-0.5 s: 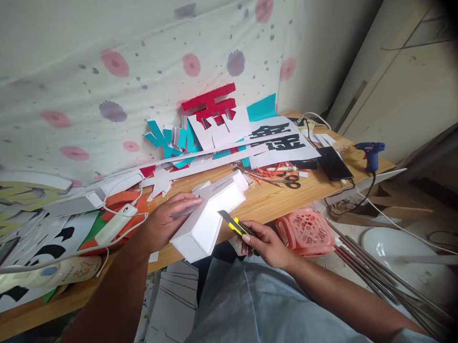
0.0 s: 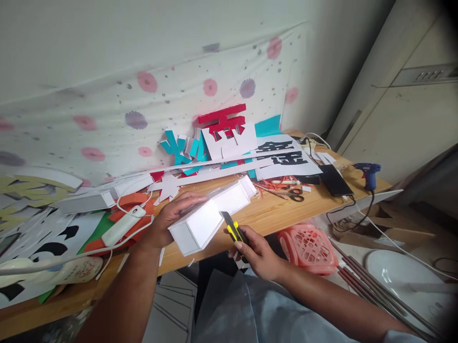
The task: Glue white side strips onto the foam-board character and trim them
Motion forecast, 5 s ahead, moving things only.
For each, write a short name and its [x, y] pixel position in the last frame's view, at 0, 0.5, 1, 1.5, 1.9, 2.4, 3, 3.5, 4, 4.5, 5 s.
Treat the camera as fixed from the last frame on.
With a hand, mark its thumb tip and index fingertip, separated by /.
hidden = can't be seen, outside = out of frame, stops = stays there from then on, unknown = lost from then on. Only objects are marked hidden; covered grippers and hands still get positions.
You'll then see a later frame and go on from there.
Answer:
white foam-board character: [211, 214] [202, 206] [192, 210] [198, 212] [199, 216] [201, 219] [199, 220] [200, 219] [197, 216] [192, 214] [199, 211]
yellow and black utility knife: [235, 234] [226, 227] [215, 235] [220, 237] [225, 240] [228, 242] [225, 241] [225, 241] [230, 243] [240, 236] [244, 242]
left hand: [199, 217]/[208, 200] [204, 238]/[196, 199] [187, 234]/[181, 216] [192, 231]/[186, 211] [194, 232]/[185, 215] [203, 234]/[188, 214] [201, 233]/[180, 216] [202, 231]/[186, 216] [200, 228]/[187, 214] [206, 218]/[183, 206] [218, 216]/[198, 202]
right hand: [236, 243]/[229, 232] [222, 238]/[218, 218] [214, 250]/[208, 230] [222, 254]/[217, 231] [229, 260]/[224, 251] [231, 261]/[232, 262] [224, 257]/[225, 255] [226, 260]/[228, 262] [234, 262]/[228, 252] [243, 256]/[237, 237] [249, 256]/[238, 233]

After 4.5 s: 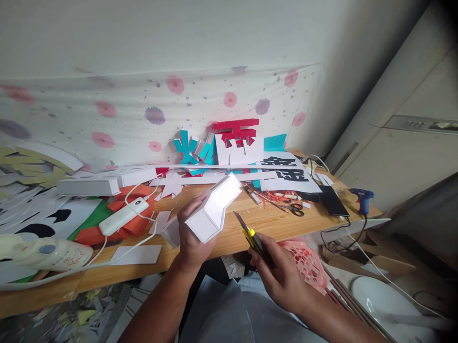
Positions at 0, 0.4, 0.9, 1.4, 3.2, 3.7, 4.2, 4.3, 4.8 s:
white foam-board character: [209, 210] [215, 208] [222, 208] [223, 207] hidden hidden [225, 203] [222, 204] [214, 212]
yellow and black utility knife: [252, 237] [257, 243] [266, 240] [269, 239] [280, 231] [279, 230] [282, 223] [281, 218] [275, 206]
left hand: [219, 217]/[203, 201] [230, 217]/[218, 199] [240, 217]/[231, 201] [242, 218]/[235, 203] unknown
right hand: [254, 257]/[249, 238] [258, 258]/[251, 234] [267, 258]/[260, 234] [269, 257]/[262, 235] [273, 242]/[273, 240] [272, 241]/[272, 237] [279, 233]/[274, 222] [281, 227]/[276, 218] [278, 212]/[272, 205]

